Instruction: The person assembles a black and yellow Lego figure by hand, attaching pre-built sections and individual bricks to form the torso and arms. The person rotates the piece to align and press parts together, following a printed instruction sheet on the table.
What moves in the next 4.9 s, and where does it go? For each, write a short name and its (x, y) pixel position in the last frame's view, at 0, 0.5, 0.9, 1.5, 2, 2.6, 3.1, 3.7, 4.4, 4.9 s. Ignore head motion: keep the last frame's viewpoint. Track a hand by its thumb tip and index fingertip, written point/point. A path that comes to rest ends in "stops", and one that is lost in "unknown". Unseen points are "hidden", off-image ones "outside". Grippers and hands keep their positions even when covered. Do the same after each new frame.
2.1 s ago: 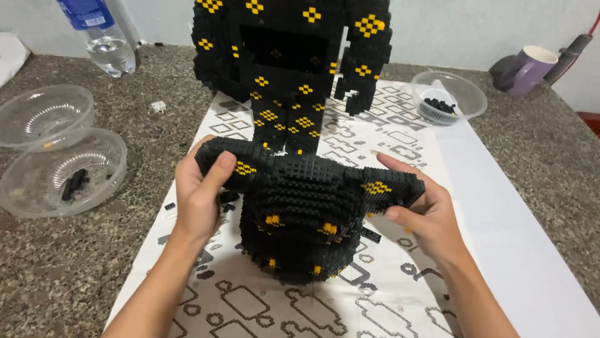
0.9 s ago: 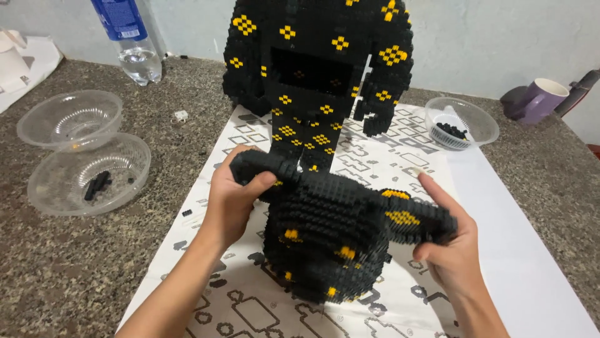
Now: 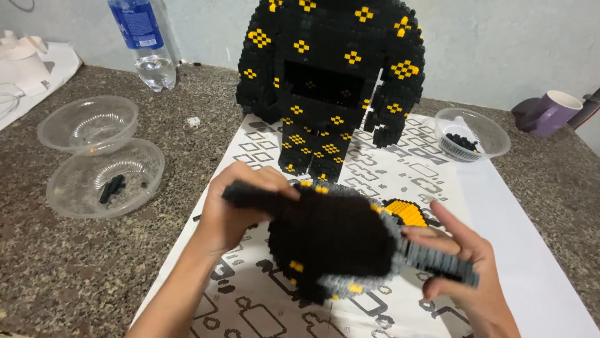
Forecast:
black and yellow brick bear head: (333, 240) (331, 253) (330, 249) (334, 242) (332, 240) (331, 241) (327, 236) (310, 250) (318, 248) (318, 249)
left hand: (276, 212)/(269, 193) (287, 181)/(282, 172) (286, 176)/(278, 175) (291, 174)/(275, 140) (291, 173)/(274, 133) (289, 172)/(276, 136) (283, 171)/(271, 136) (284, 170)/(267, 130) (321, 275)/(337, 219) (337, 281)/(348, 235)
right hand: (427, 295)/(434, 202) (430, 235)/(420, 184) (427, 230)/(416, 186) (428, 214)/(433, 233) (425, 216)/(416, 208) (426, 220)/(427, 229) (412, 257)/(416, 192) (397, 309)/(418, 219) (395, 308)/(376, 204) (388, 308)/(374, 206)

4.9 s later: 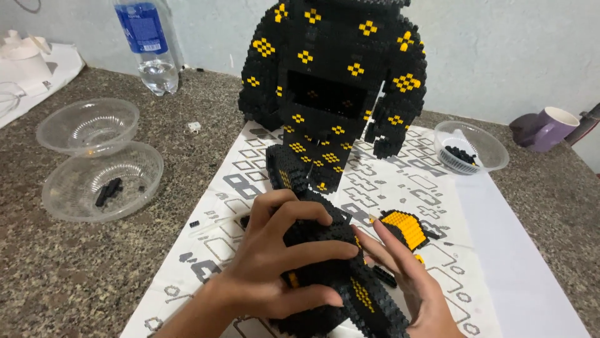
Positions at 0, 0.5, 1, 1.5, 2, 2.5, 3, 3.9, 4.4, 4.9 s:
black and yellow brick bear head: (319, 263) (303, 263) (291, 257) (288, 254) (290, 262) (293, 262) (284, 244) (317, 243) (312, 252) (334, 275)
left hand: (338, 297)/(350, 249) (314, 272)/(321, 224) (297, 245)/(313, 219) (292, 245)/(309, 219) (288, 259)/(308, 232) outside/(270, 245) (236, 239)/(246, 206) (272, 213)/(281, 182) (259, 222)/(271, 192) (370, 325)/(382, 308)
right hand: (389, 327)/(375, 219) outside/(378, 224) (362, 328)/(362, 230) (352, 308)/(357, 226) (341, 289)/(358, 214) (336, 285)/(353, 214) (373, 250)/(381, 203) (415, 232)/(413, 199) (428, 245)/(427, 208) (414, 277)/(398, 206)

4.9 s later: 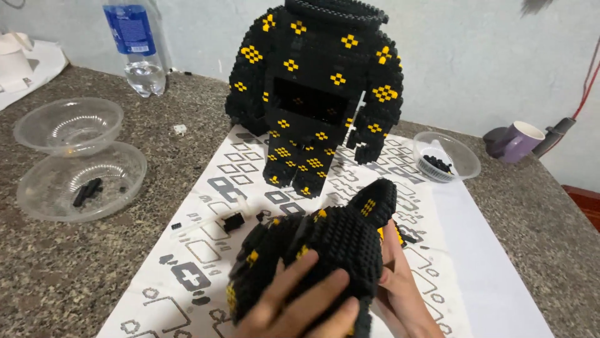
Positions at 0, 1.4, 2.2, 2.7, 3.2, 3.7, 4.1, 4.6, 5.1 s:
black and yellow brick bear head: (309, 272) (348, 270) (370, 270) (368, 270) (372, 275) (365, 278) (345, 273) (326, 267) (308, 259)
left hand: (340, 318)/(352, 302) (411, 321)/(408, 268) (399, 298)/(404, 277) (361, 237)/(350, 187) (343, 216)/(340, 166) (329, 206)/(325, 174) (314, 211)/(309, 181) (295, 205)/(289, 178) (279, 201)/(271, 177)
right hand: (384, 272)/(373, 208) (423, 293)/(416, 261) (489, 249)/(447, 193) (486, 240)/(439, 193) (492, 251)/(441, 194) (499, 266)/(443, 198) (479, 280)/(435, 206) (456, 267)/(417, 200) (427, 259)/(394, 205)

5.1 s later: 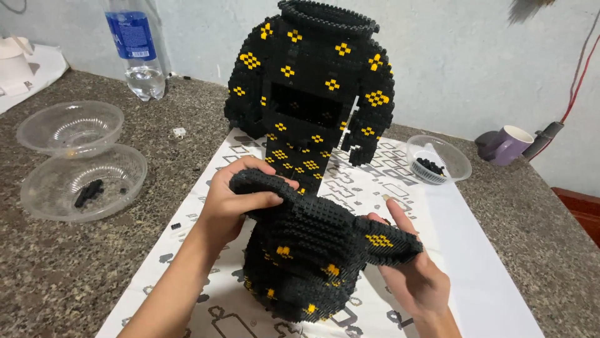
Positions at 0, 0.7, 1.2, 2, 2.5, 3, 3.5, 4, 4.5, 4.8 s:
black and yellow brick bear head: (307, 255) (306, 256) (282, 250) (291, 249) (291, 249) (291, 249) (291, 249) (295, 249) (331, 254) (337, 261)
left hand: (279, 200)/(271, 177) (280, 197)/(275, 175) (255, 193)/(243, 171) (197, 185)/(211, 176) (219, 231)/(231, 222) (220, 234)/(227, 217) (226, 224)/(215, 205) (280, 291)/(240, 217) (291, 310)/(264, 239) (168, 233)/(188, 208)
right hand: (418, 253)/(388, 204) (420, 237)/(389, 200) (396, 229)/(383, 201) (364, 260)/(362, 262) (384, 248)/(380, 239) (396, 242)/(408, 197) (417, 240)/(424, 209) (407, 234)/(415, 206) (400, 230)/(401, 237) (391, 243)/(394, 244)

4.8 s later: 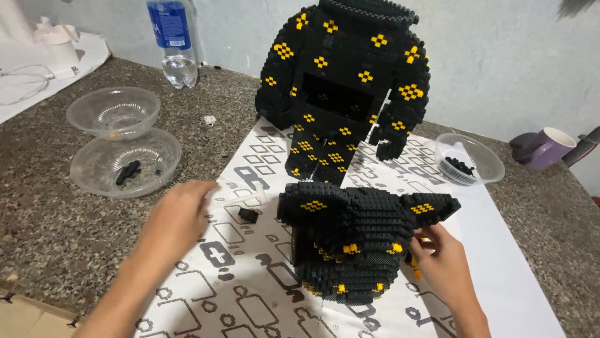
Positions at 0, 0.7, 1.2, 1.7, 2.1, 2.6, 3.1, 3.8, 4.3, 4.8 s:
black and yellow brick bear head: (354, 244) (354, 244) (354, 244) (368, 260) (372, 260) (369, 260) (369, 262) (372, 263) stops
small black brick: hidden hidden hidden (431, 194) (447, 225) (447, 233) (446, 234) hidden hidden hidden
left hand: (199, 212)/(218, 190) (280, 178)/(294, 167) (414, 175)/(425, 172) (434, 200)/(433, 195) (446, 220)/(443, 221) (439, 230)/(438, 230) (436, 234)/(438, 228) (436, 227)/(415, 220) (439, 232)/(429, 232) (437, 231)/(429, 236)
right hand: (413, 240)/(417, 241) (436, 251)/(422, 207) (466, 272)/(478, 196) (452, 241)/(464, 188) (444, 243)/(462, 186) (444, 246)/(460, 189) (443, 247)/(462, 194) (447, 241)/(479, 185) (447, 239)/(499, 184) (448, 242)/(498, 186)

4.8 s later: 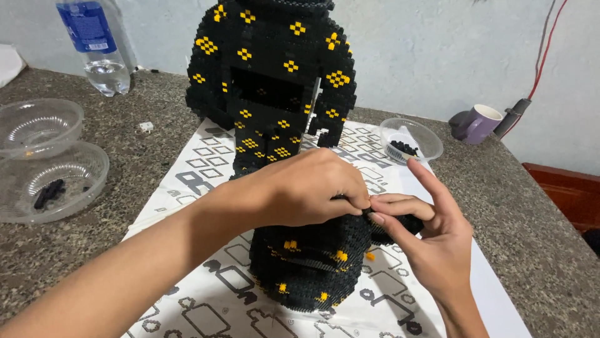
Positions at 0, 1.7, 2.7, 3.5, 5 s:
black and yellow brick bear head: (307, 251) (294, 264) (259, 242) (241, 237) (249, 234)
left hand: (359, 209)/(355, 215) (262, 203)/(278, 207) (227, 140)/(233, 132) (210, 149)/(214, 135) (293, 189)/(299, 182)

